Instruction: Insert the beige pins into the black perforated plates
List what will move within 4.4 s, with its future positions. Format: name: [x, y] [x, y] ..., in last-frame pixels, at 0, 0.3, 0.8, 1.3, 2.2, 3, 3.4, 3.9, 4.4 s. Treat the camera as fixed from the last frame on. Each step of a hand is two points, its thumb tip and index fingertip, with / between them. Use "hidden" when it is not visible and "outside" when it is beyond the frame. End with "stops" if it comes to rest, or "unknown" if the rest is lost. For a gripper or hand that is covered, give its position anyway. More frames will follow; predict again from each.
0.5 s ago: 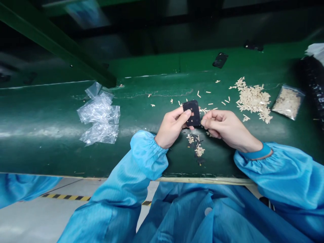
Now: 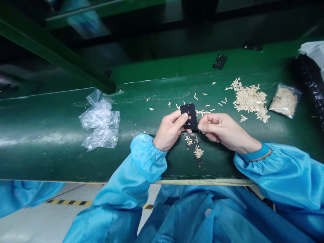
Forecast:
black perforated plate: [189, 117] [189, 118] [189, 118] [183, 112] [189, 115] [189, 115] [190, 119] [189, 120] [187, 117]
left hand: [190, 115]/[194, 117] [190, 115]/[193, 119] [192, 116]/[194, 119] [187, 112]/[182, 108] [191, 115]/[181, 111] [190, 115]/[184, 112] [194, 119]/[188, 113] [194, 120]/[190, 113] [191, 116]/[186, 110]
right hand: [196, 128]/[201, 130] [195, 128]/[203, 132] [197, 126]/[201, 129] [204, 113]/[204, 121] [201, 119]/[205, 124] [200, 121]/[204, 125] [201, 118]/[205, 123] [197, 126]/[204, 125] [196, 127]/[201, 122]

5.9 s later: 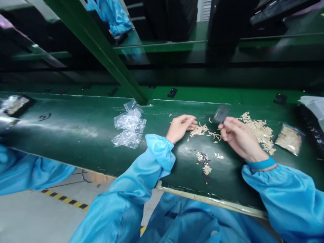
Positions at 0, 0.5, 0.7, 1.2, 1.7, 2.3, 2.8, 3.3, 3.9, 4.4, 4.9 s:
black perforated plate: [221, 114] [273, 101] stops
black perforated plate: [173, 92] [183, 98] [187, 100] [197, 129] [199, 138] [202, 134] [201, 132] [200, 132] [202, 134] [201, 132] [200, 132]
right hand: [219, 127]/[219, 127] [217, 134]/[215, 133] [210, 149]/[211, 150] [205, 153]/[203, 154] [209, 146]/[210, 150] [210, 142]/[212, 145] [209, 138]/[212, 141] [210, 138]/[213, 141] [210, 142]/[211, 144] [211, 142]/[212, 143] [212, 142]/[210, 141]

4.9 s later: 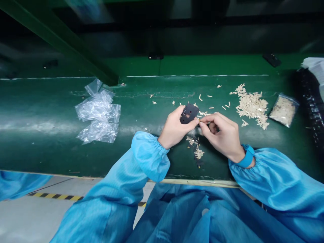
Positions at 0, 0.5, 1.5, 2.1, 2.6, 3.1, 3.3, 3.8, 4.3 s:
black perforated plate: [189, 114] [184, 113] [191, 111] [197, 115] stops
left hand: [200, 120]/[195, 114] [196, 120]/[188, 109] [193, 110]/[196, 110] [198, 118]/[198, 120] [197, 118]/[198, 120] [198, 117]/[198, 119] [197, 116]/[198, 119] [198, 117]/[199, 118] [199, 117]/[200, 117]
right hand: [203, 124]/[201, 124] [214, 111]/[213, 118] [205, 125]/[209, 125] [207, 124]/[210, 128] [204, 125]/[207, 128] [202, 123]/[209, 125] [205, 123]/[208, 126] stops

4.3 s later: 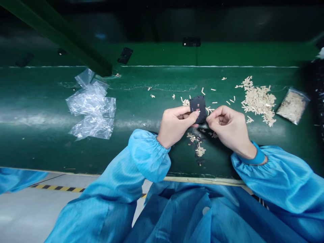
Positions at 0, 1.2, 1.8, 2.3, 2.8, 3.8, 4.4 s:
black perforated plate: [198, 109] [202, 109] [203, 109] [198, 106] [197, 108] [262, 35] [262, 35]
black perforated plate: [125, 55] [125, 55] [125, 55] [125, 55] [125, 55] hidden [183, 106]
left hand: [201, 112]/[202, 112] [203, 113]/[203, 112] [203, 111]/[203, 113] [201, 109]/[200, 110] [202, 110]/[201, 112] [157, 52]/[158, 51] [187, 106]/[190, 104]
right hand: [206, 121]/[210, 121] [211, 116]/[213, 121] [210, 121]/[211, 119] [210, 117]/[207, 122] [203, 118]/[206, 121] [213, 105]/[210, 106] [199, 135]/[196, 136]

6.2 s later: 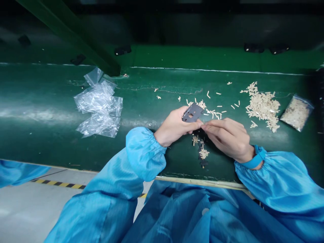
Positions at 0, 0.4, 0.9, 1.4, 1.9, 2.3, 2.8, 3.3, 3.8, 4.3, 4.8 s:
black perforated plate: [192, 113] [196, 116] [197, 114] [196, 113] [195, 113] [182, 102] [195, 112] [196, 113] [197, 114] [201, 113] [198, 108]
left hand: [204, 123]/[197, 118] [200, 127]/[194, 121] [202, 121]/[197, 114] [205, 121]/[197, 112] [201, 120]/[195, 113] [189, 107]/[184, 105] [207, 123]/[200, 115] [203, 123]/[199, 114] [202, 123]/[200, 114] [206, 132]/[202, 112] [204, 120]/[198, 104]
right hand: [207, 133]/[201, 131] [204, 129]/[206, 131] [204, 123]/[209, 125] [205, 121]/[210, 125] [206, 126]/[209, 125] [210, 122]/[211, 123] [207, 128]/[210, 127] [209, 122]/[211, 121] [209, 123]/[207, 125] [206, 126]/[206, 134] [209, 125]/[212, 128]

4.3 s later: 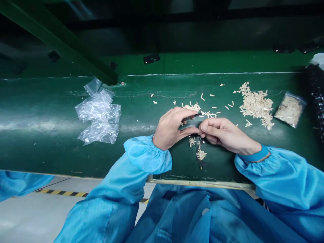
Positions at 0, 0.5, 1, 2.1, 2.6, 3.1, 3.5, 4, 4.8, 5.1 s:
left hand: [201, 134]/[195, 114] [198, 122]/[191, 107] [192, 116]/[194, 121] [193, 118]/[197, 119] [194, 118]/[197, 120] [191, 113]/[191, 114] [196, 116]/[191, 115] [195, 116]/[193, 115] [196, 117]/[194, 117] [199, 117]/[193, 121]
right hand: [200, 128]/[202, 136] [203, 127]/[207, 129] [202, 131]/[203, 130] [202, 133]/[201, 132] [202, 133]/[202, 132] [203, 122]/[203, 122] [202, 122]/[205, 126] [205, 122]/[207, 125] stops

